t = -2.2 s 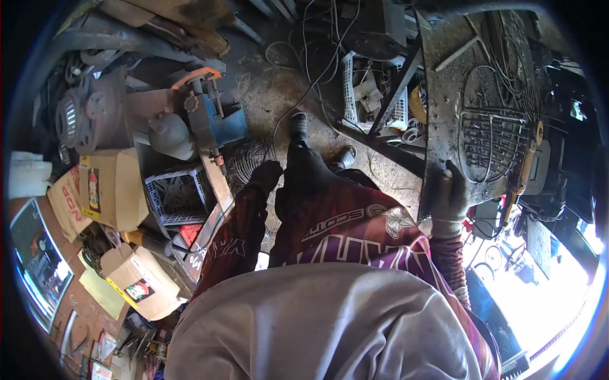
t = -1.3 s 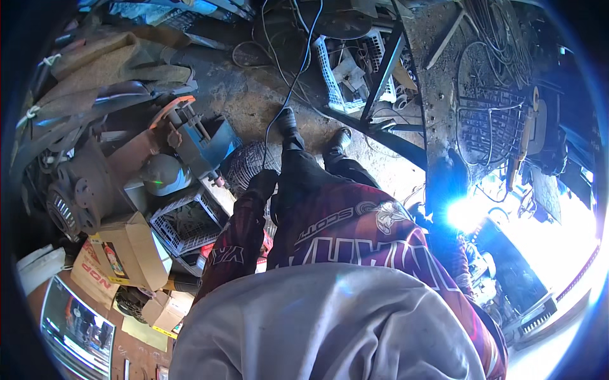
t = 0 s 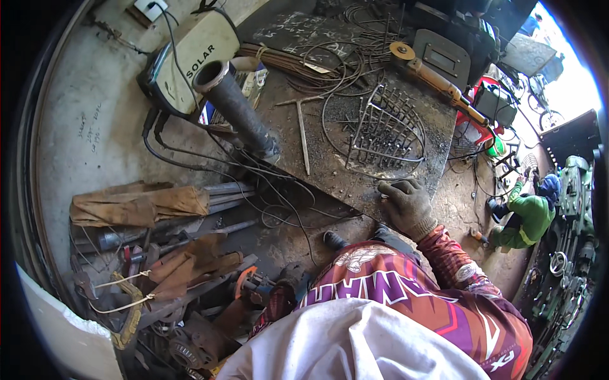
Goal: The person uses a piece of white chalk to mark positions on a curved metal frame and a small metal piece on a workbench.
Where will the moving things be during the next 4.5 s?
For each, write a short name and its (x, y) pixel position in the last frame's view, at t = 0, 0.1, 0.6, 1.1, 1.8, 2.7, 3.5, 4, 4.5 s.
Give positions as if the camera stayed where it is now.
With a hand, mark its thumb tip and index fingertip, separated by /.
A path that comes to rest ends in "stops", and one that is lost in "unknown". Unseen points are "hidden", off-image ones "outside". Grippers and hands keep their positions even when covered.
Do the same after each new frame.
short white chalk piece: (383, 198) (385, 197) (377, 199) (403, 221) (442, 148) hidden hidden hidden hidden
left hand: (303, 267)/(302, 264) (305, 266)/(304, 264) (301, 267)/(300, 268) (349, 229)/(341, 218) (406, 195)/(392, 193) (347, 41)/(340, 28) (303, 15)/(298, 2) (280, 8)/outside (311, 26)/(308, 12)
right hand: (385, 202)/(382, 187) (385, 202)/(383, 188) (378, 206)/(376, 192) (405, 226)/(401, 213) (441, 156)/(439, 142) (434, 144)/(425, 131) stops

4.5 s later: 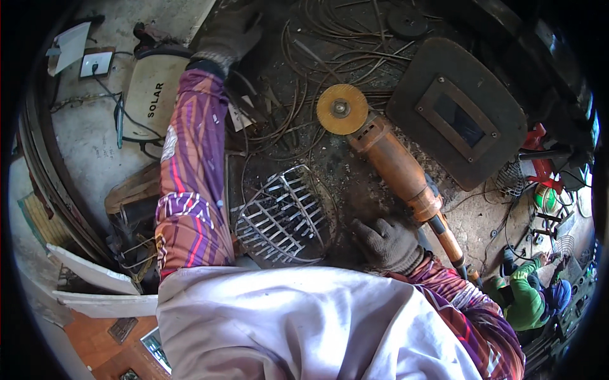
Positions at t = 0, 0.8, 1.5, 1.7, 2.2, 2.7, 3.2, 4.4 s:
short white chalk piece: hidden hidden (358, 229) (357, 227) (360, 220) (362, 215) (368, 208) (366, 213)
small metal try square: hidden hidden hidden hidden (229, 98) (240, 205) (246, 201) (228, 196)
left hand: (256, 25)/(253, 1) (259, 124)/(254, 102) (265, 87)/(257, 80) (265, 80)/(254, 76) (218, 95)/(217, 82) (219, 217)/(219, 199) (225, 208)/(230, 190) (225, 212)/(225, 190)
right hand: (365, 241)/(353, 225) (362, 236)/(355, 222) (362, 232)/(356, 219) (360, 230)/(356, 217) (361, 224)/(357, 211) (363, 218)/(358, 207) (369, 212)/(363, 201) (366, 217)/(362, 204)

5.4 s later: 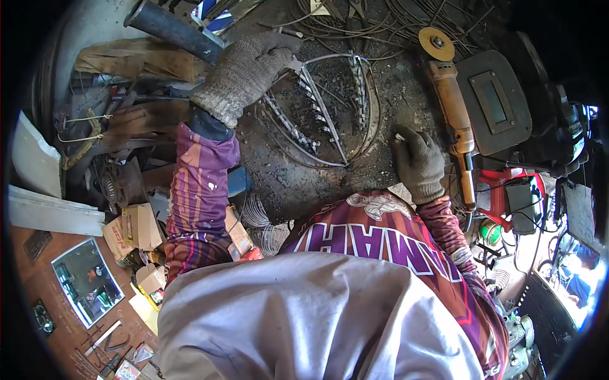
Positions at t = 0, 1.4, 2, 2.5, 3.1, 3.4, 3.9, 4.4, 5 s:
short white chalk piece: (399, 137) (360, 80) (346, 71) (341, 77) (310, 75) (315, 72) (401, 123) (400, 129) (403, 131)
left hand: (289, 53)/(290, 38) (296, 68)/(287, 60) (294, 67)/(285, 57) (297, 68)/(291, 56) (295, 69)/(287, 56) (296, 69)/(287, 57) (302, 69)/(290, 62) (300, 68)/(287, 59) (297, 65)/(289, 59)
right hand: (399, 142)/(399, 129) (363, 87)/(360, 73) (349, 78)/(346, 64) (344, 82)/(342, 68) (315, 75)/(310, 67) (321, 72)/(319, 62) (402, 126)/(404, 117) (400, 135)/(401, 124) (408, 72)/(402, 57)

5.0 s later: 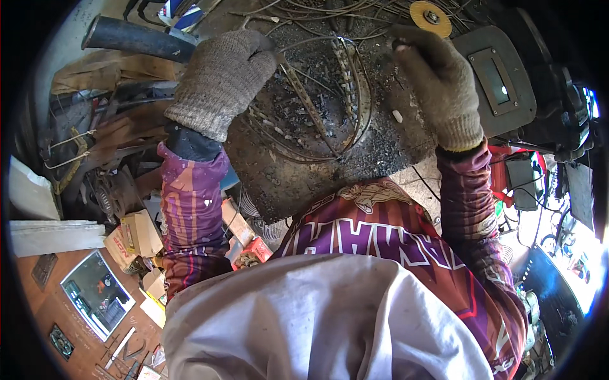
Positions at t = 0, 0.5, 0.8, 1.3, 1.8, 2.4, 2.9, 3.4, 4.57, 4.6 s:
orange angle grinder: (447, 81) (447, 81) (447, 81) (447, 81) (445, 83) (459, 100) (425, 85) (429, 88) stops
dark welding face shield: (495, 81) (495, 81) (495, 81) (495, 81) (495, 81) (495, 81) (495, 81) (478, 76) (516, 70) (512, 68)
small metal try square: (279, 57) (278, 59) (255, 54) (210, 49) (213, 100) (210, 117) (223, 135) (229, 134) (233, 142) (232, 144)
left hand: (271, 56)/(263, 49) (273, 57)/(263, 50) (277, 56)/(266, 51) (206, 52)/(199, 26) (207, 103)/(186, 77) (202, 124)/(180, 94) (218, 137)/(191, 107) (224, 139)/(202, 114) (228, 146)/(207, 117) (227, 146)/(206, 117)
right hand: (400, 52)/(391, 36) (467, 61)/(460, 49) (463, 76)/(450, 68) (434, 107)/(424, 113) (429, 97)/(459, 72) (442, 115)/(463, 78) (418, 94)/(437, 62) (503, 52)/(515, 49) (529, 39)/(532, 34) (522, 41)/(526, 35)

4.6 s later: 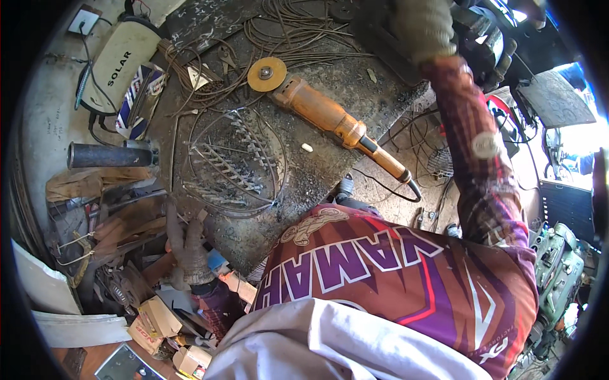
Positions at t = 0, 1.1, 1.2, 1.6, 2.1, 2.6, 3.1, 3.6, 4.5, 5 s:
small metal try square: (199, 218) (193, 150) (196, 148) (202, 156) (203, 146) (200, 145) (201, 145) (198, 143) (199, 152) (204, 155)
flat pointed chalk stick: (371, 75) (376, 63) (377, 62) (323, 96) (299, 102) (249, 119) (207, 139) (214, 135) (227, 128) (232, 131)
left hand: (195, 220)/(174, 202) (186, 152)/(186, 146) (191, 147)/(192, 145) (193, 150)/(191, 147) (195, 146)/(191, 145) (194, 147)/(192, 144) (191, 150)/(187, 145) (193, 148)/(187, 141) (192, 156)/(192, 151) (198, 157)/(194, 154)
right hand: (387, 8)/outside (373, 63)/(369, 53) (372, 65)/(364, 56) (323, 107)/(310, 90) (302, 104)/(290, 99) (253, 119)/(245, 110) (215, 138)/(206, 134) (214, 143)/(203, 141) (232, 126)/(226, 120) (237, 130)/(231, 122)

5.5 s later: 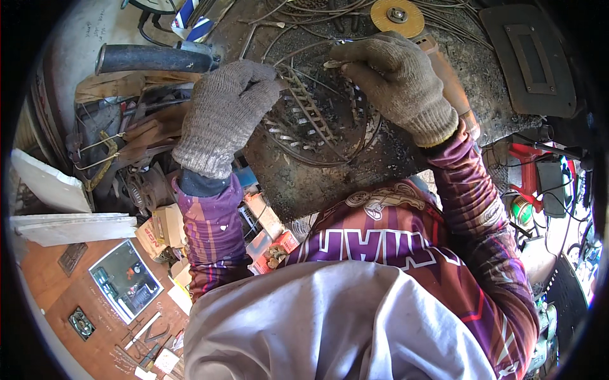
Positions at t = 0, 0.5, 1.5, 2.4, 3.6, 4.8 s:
small metal try square: (281, 84) (280, 85) (281, 85) (282, 86) (249, 87) (272, 100)
flat pointed chalk stick: (333, 64) (327, 73) (324, 79) (319, 83) (333, 54) (331, 90)
left hand: (274, 88)/(269, 80) (272, 89)/(268, 80) (274, 92)/(271, 82) (274, 93)/(270, 81) (241, 97)/(239, 83) (285, 104)/(246, 74)
right hand: (344, 68)/(336, 56) (341, 78)/(332, 65) (342, 84)/(329, 68) (336, 87)/(324, 73) (351, 60)/(340, 47) (348, 95)/(338, 84)

